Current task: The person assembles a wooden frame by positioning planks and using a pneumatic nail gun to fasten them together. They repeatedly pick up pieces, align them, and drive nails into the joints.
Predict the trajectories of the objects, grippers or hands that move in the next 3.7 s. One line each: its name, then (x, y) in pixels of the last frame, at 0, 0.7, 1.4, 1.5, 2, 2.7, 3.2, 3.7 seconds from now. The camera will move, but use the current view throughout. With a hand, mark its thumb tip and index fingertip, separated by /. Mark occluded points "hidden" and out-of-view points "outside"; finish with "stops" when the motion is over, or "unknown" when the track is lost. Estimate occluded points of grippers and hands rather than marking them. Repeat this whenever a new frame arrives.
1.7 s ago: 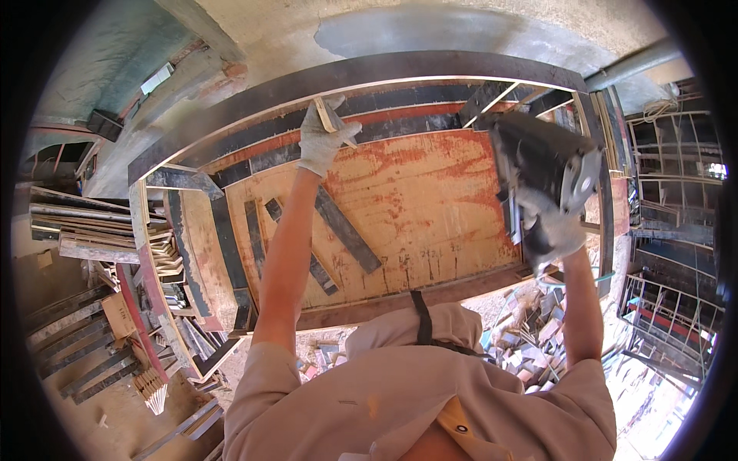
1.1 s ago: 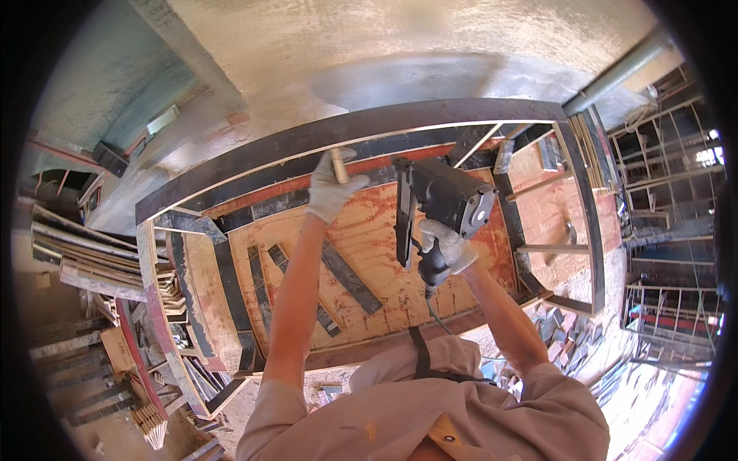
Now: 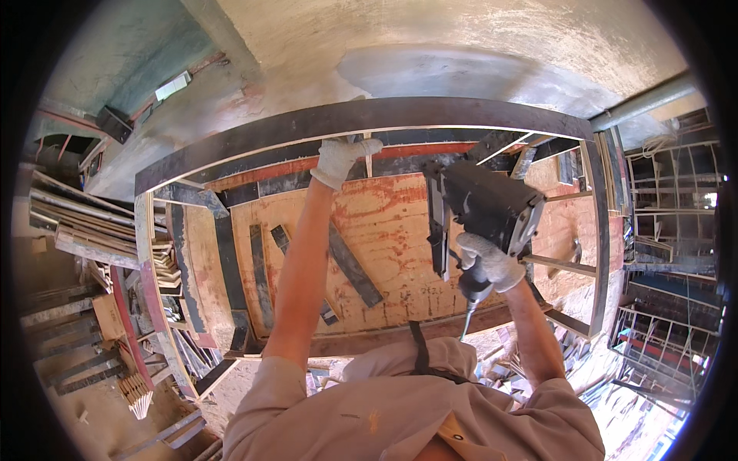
black pneumatic nail gun: (484, 213) (447, 98) (438, 88) (442, 86) (437, 88) (434, 101) (427, 117) (437, 141)
short dark plywood plank: (352, 267) (352, 267) (352, 267) (352, 267) (352, 267) (339, 244) (216, 197) (220, 188)
left hand: (380, 141)/(371, 119) (381, 141)/(372, 127) (383, 141)/(371, 124) (383, 142)/(372, 125) (356, 168)/(340, 145) (342, 218)/(322, 202) (247, 184)/(227, 157) (245, 165)/(236, 148)
right hand: (459, 237)/(459, 241) (441, 138)/(453, 146) (441, 135)/(436, 134) (446, 134)/(441, 134) (447, 134)/(449, 137) (443, 147)/(456, 152) (427, 159)/(422, 154) (423, 171)/(425, 182)

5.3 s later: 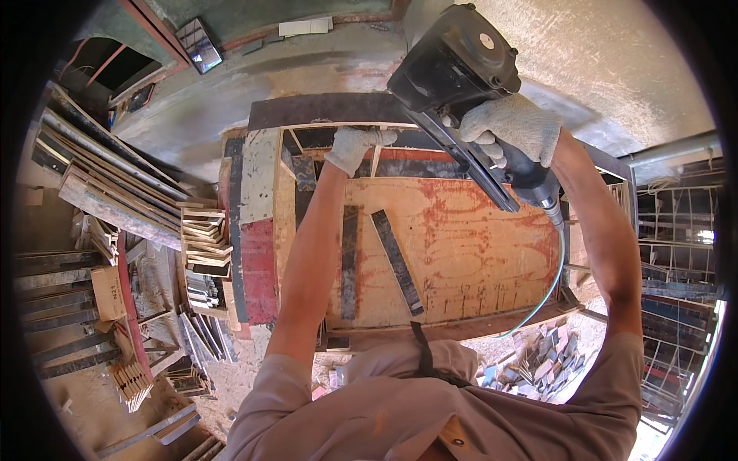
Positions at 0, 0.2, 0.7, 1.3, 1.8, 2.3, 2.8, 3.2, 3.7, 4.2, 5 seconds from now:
black pneumatic nail gun: (459, 83) (467, 82) (517, 186) (513, 367) (493, 355) (437, 382) (384, 412) (396, 396) (399, 391) (405, 379) (329, 247)
short dark plywood plank: (398, 262) (398, 262) (398, 262) (400, 270) (247, 318) (239, 284) (264, 270) (271, 263) (271, 226) (292, 216) (280, 216)
left hand: (394, 135)/(388, 123) (393, 135)/(388, 124) (392, 216)/(364, 205) (396, 236)/(387, 233) (214, 211)/(211, 173) (244, 254)/(260, 250) (277, 270)/(273, 252) (280, 267)/(275, 256) (297, 225)/(297, 207) (326, 215)/(332, 208) (324, 213)/(331, 198)
right hand: (468, 130)/(457, 126) (472, 129)/(482, 139) (501, 228)/(500, 228) (499, 384)/(497, 377) (480, 373)/(483, 370) (420, 394)/(424, 398) (364, 422)/(367, 416) (378, 407)/(381, 413) (380, 399)/(382, 409) (385, 398)/(379, 405) (317, 305)/(326, 303)

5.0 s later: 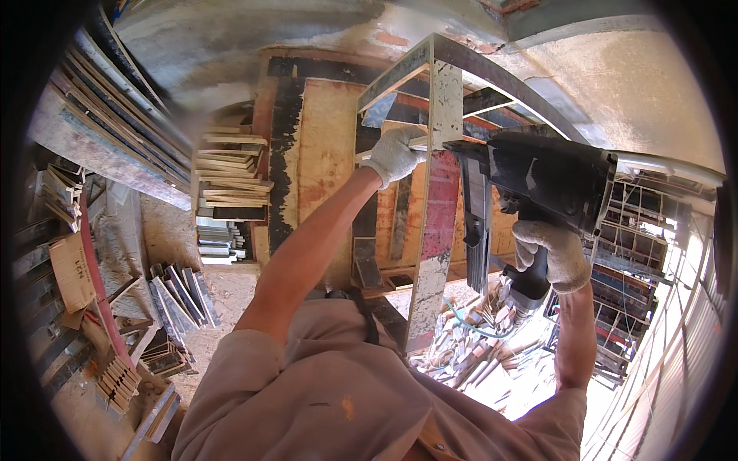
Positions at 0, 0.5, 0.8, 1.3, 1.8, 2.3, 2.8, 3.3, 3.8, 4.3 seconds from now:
black pneumatic nail gun: (536, 187) (533, 182) (538, 183) (537, 178) (541, 250) (455, 369) (471, 341) (498, 325) (507, 322) (506, 319)
short dark plywood plank: (394, 148) (400, 149) (403, 148) (411, 141) (392, 146) stops
short dark plywood plank: (400, 217) (400, 217) (400, 217) (400, 217) (392, 209) (386, 203) (420, 198) (390, 213) (391, 231) (396, 241)
left hand: (424, 152)/(433, 139) (421, 151)/(431, 140) (424, 153)/(431, 141) (421, 154)/(426, 141) (370, 179)/(379, 167) (390, 240)/(395, 238) (417, 199)/(423, 198) (410, 202)/(410, 197) (400, 237)/(412, 228) (410, 245)/(420, 233)
right hand: (522, 230)/(514, 229) (518, 226)/(510, 217) (519, 226)/(510, 215) (525, 221)/(526, 226) (520, 283)/(511, 275) (438, 384)/(434, 383) (453, 356)/(447, 357) (476, 341)/(476, 349) (482, 339)/(482, 353) (492, 357)/(485, 345)

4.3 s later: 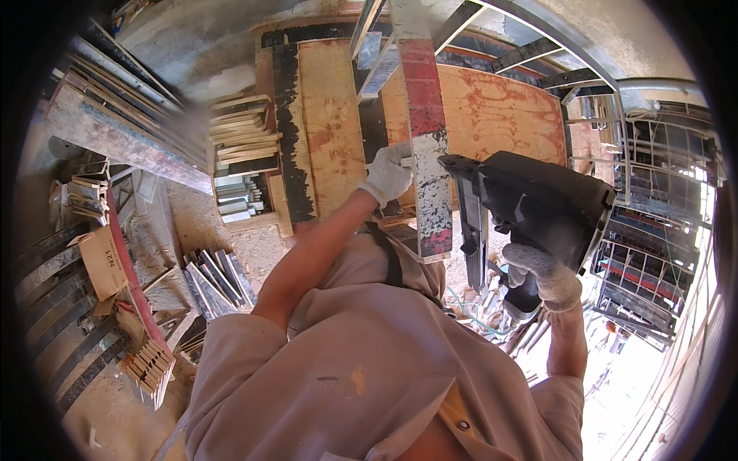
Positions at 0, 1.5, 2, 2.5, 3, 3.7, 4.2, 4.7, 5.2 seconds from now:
black pneumatic nail gun: (533, 210) (528, 197) (532, 195) (532, 203) (497, 299) (528, 300) (584, 212) (579, 151) hidden
short dark plywood plank: (406, 163) (410, 159) (408, 161) (396, 157) (620, 166) stops
left hand: (418, 160)/(427, 148) (412, 154)/(427, 149) (412, 160)/(422, 151) (405, 156)/(415, 146) (345, 162)/(342, 152) (533, 195)/(526, 183) (521, 201)/(517, 196) (516, 199)/(513, 197) (547, 189)/(540, 175)
right hand: (527, 259)/(516, 247) (512, 252)/(506, 231) (518, 239)/(512, 230) (514, 247)/(514, 235) (484, 311)/(483, 310) (518, 311)/(514, 314) (578, 219)/(578, 223) (584, 160)/(581, 157) (572, 187)/(569, 183)

